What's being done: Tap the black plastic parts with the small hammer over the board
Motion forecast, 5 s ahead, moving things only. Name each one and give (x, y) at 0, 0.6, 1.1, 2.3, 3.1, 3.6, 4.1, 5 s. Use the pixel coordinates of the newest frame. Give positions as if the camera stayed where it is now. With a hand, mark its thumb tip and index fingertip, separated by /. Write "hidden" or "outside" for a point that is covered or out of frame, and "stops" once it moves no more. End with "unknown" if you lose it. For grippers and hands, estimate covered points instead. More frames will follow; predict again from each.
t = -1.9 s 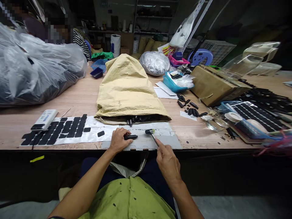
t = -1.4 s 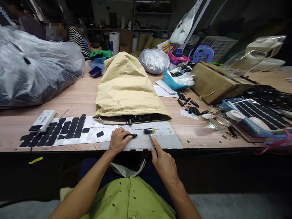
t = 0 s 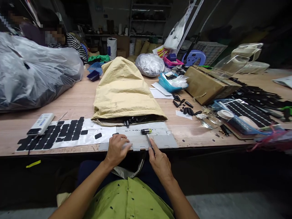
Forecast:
small hammer: (148, 139) (149, 139) (148, 140) (139, 142) (142, 141) (153, 140) stops
black plastic part: hidden (122, 121) (128, 137) (128, 137) (129, 137) (129, 137) (128, 138) hidden
left hand: (130, 143)/(129, 142) (124, 123)/(122, 124) (128, 139)/(128, 137) (128, 139)/(130, 135) (128, 139)/(129, 136) (129, 139)/(130, 135) (125, 140)/(128, 137) (131, 126)/(127, 127)
right hand: (151, 148)/(150, 139) (151, 148)/(150, 139) (151, 149)/(150, 138) (141, 152)/(139, 140) (143, 151)/(142, 140) (155, 149)/(154, 140) stops

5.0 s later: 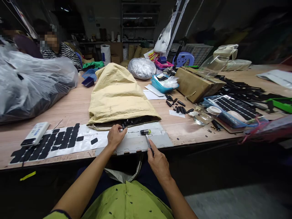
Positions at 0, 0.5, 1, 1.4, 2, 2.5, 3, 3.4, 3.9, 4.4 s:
small hammer: (148, 140) (148, 140) (143, 140) (130, 142) (133, 142) (151, 137) stops
black plastic part: (123, 127) (121, 134) (126, 138) (124, 139) (125, 139) (126, 138) (126, 139) (134, 155) hidden hidden
left hand: (126, 129)/(123, 130) (119, 137)/(119, 136) (124, 140)/(123, 138) (124, 141)/(124, 138) (124, 141)/(124, 138) (124, 140)/(124, 138) (124, 138)/(124, 138) (128, 153)/(129, 153) (127, 147)/(128, 144) (126, 124)/(124, 128)
right hand: (150, 149)/(149, 140) (150, 149)/(149, 140) (145, 151)/(143, 141) (136, 152)/(131, 142) (139, 151)/(135, 142) (156, 148)/(152, 140) stops

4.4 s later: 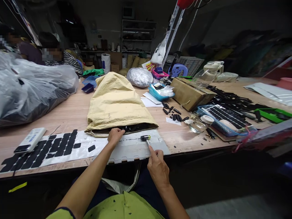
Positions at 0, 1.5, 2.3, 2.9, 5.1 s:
small hammer: (148, 144) (129, 152) (151, 143) (151, 144) (139, 148)
black plastic part: (125, 130) (123, 146) (125, 145) (128, 158) hidden
left hand: (124, 131)/(122, 135) (122, 148)/(123, 144) (122, 146)/(122, 145) (124, 157)/(125, 157) (123, 150)/(123, 146)
right hand: (153, 155)/(149, 146) (134, 161)/(129, 151) (155, 155)/(153, 147) (153, 156)/(152, 147) (141, 163)/(139, 151)

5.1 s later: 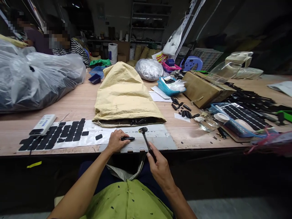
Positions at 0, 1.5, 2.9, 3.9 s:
small hammer: (146, 140) (161, 138) (161, 138) (163, 140)
black plastic part: hidden hidden (132, 122) (129, 137)
left hand: (129, 140)/(129, 137) (128, 138)/(129, 136) (132, 120)/(132, 125) (126, 140)/(127, 137)
right hand: (147, 154)/(146, 143) (164, 151)/(162, 143) (164, 151)/(163, 142) (163, 151)/(165, 143)

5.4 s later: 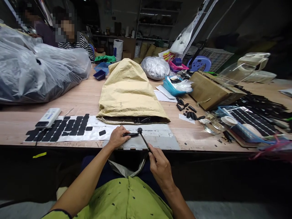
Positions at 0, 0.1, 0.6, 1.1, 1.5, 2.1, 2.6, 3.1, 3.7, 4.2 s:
small hammer: (144, 139) (151, 138) (165, 137) (165, 136) (165, 136) (165, 136) (165, 138) (146, 141) (141, 141) (154, 140)
black plastic part: (131, 134) (131, 135) (132, 134) (132, 158) hidden hidden hidden hidden hidden hidden
black plastic part: hidden hidden hidden hidden hidden (135, 123) (131, 135) stops
left hand: (130, 136)/(130, 134) (129, 137)/(130, 133) (129, 135)/(130, 133) (127, 157)/(130, 154) (135, 139)/(134, 135) (134, 125)/(134, 123) (132, 138)/(131, 135) stops
right hand: (152, 153)/(147, 143) (157, 151)/(153, 142) (168, 149)/(167, 142) (168, 149)/(167, 142) (168, 149)/(167, 142) (169, 149)/(166, 141) (168, 149)/(167, 142) (150, 155)/(149, 144) (147, 155)/(144, 144) (158, 152)/(156, 143)

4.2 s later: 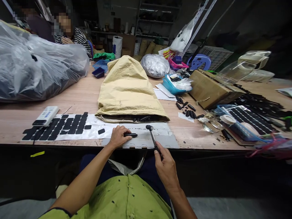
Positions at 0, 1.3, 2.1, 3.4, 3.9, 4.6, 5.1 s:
small hammer: (153, 138) (161, 137) (160, 137) (145, 139) (136, 143) (153, 138) (162, 139)
black plastic part: hidden hidden (133, 119) (133, 135) (131, 135) (132, 134) (133, 132)
left hand: (131, 136)/(131, 134) (130, 159)/(130, 157) (134, 120)/(132, 121) (130, 137)/(130, 134) (130, 138)/(130, 136) (131, 136)/(130, 135) (128, 131)/(128, 137)
right hand: (157, 150)/(155, 141) (163, 150)/(163, 142) (163, 150)/(163, 142) (147, 154)/(146, 142) (142, 158)/(139, 146) (157, 153)/(156, 142) (164, 152)/(164, 143)

